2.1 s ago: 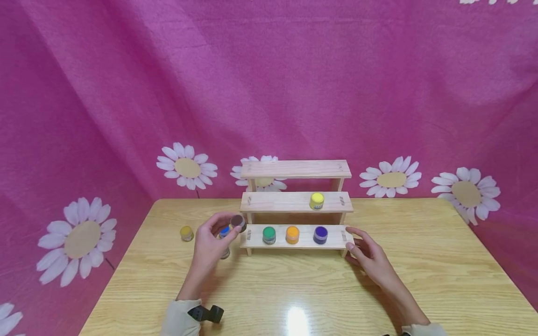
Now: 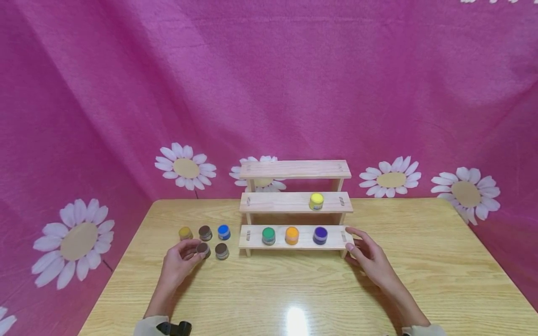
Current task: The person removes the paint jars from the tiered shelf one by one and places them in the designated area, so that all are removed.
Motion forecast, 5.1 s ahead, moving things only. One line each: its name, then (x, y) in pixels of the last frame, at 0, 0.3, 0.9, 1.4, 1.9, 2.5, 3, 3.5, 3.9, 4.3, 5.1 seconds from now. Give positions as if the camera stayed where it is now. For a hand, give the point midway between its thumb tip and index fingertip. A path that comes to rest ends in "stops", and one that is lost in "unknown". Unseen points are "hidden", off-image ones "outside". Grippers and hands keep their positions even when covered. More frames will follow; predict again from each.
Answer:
bright yellow paint jar: (316, 201) (316, 201) (316, 201) (316, 201) (316, 201) (316, 201) (316, 200) (317, 200) (313, 201) (302, 209) (267, 225)
left hand: (209, 245) (210, 241) (231, 229) (259, 220) (284, 208) (307, 199) (317, 198) (318, 197) (315, 198) (305, 207) (272, 221)

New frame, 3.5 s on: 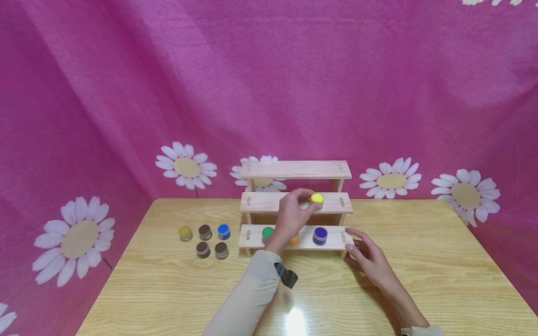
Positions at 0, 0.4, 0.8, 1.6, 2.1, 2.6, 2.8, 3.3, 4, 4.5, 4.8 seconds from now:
bright yellow paint jar: (317, 201) (313, 201) (302, 210) (267, 225) (239, 231) (211, 238) (202, 240) (186, 246) (182, 252) stops
left hand: (319, 197) (315, 199) (305, 207) (272, 221) (244, 227) (217, 234) (208, 237) (192, 243) (189, 248) (190, 244) (197, 236)

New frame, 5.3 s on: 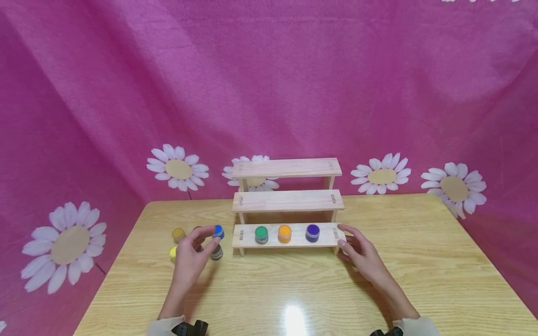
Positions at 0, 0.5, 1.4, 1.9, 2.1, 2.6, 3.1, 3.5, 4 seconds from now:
green paint jar: (261, 234) (261, 234) (261, 234) (253, 238) (246, 243) (226, 257) (213, 268) stops
left hand: (223, 230) (255, 230) (266, 229) (258, 233) (251, 238) (233, 252) (220, 262) stops

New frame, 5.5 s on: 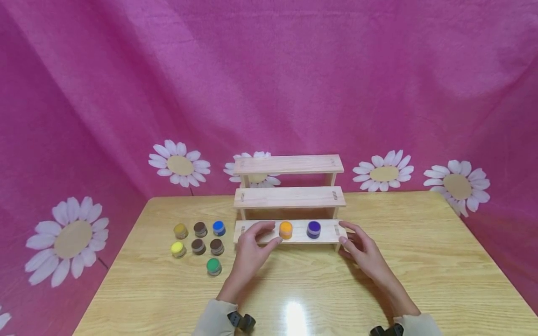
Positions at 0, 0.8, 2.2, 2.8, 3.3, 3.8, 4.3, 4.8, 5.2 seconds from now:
orange paint jar: (286, 230) (285, 230) (247, 241) (212, 250) (196, 262) (193, 269) stops
left hand: (281, 228) (290, 224) (254, 235) (219, 244) (204, 254) (200, 262) (203, 253) (232, 241) (255, 237)

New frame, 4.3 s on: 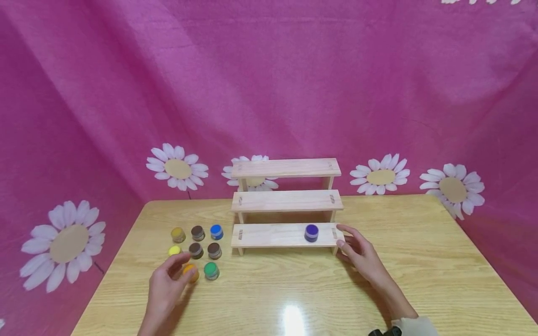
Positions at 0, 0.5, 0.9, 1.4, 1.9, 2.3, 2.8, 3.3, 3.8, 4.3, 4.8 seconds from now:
purple paint jar: (311, 232) (311, 232) (311, 232) (311, 232) (311, 232) (312, 232) (311, 232) (298, 234) (274, 238) (248, 244) (219, 252)
left hand: (201, 256) (230, 245) (253, 241) (280, 234) (303, 230) (314, 228) (314, 228) (302, 230) (279, 233) (252, 240) (224, 248)

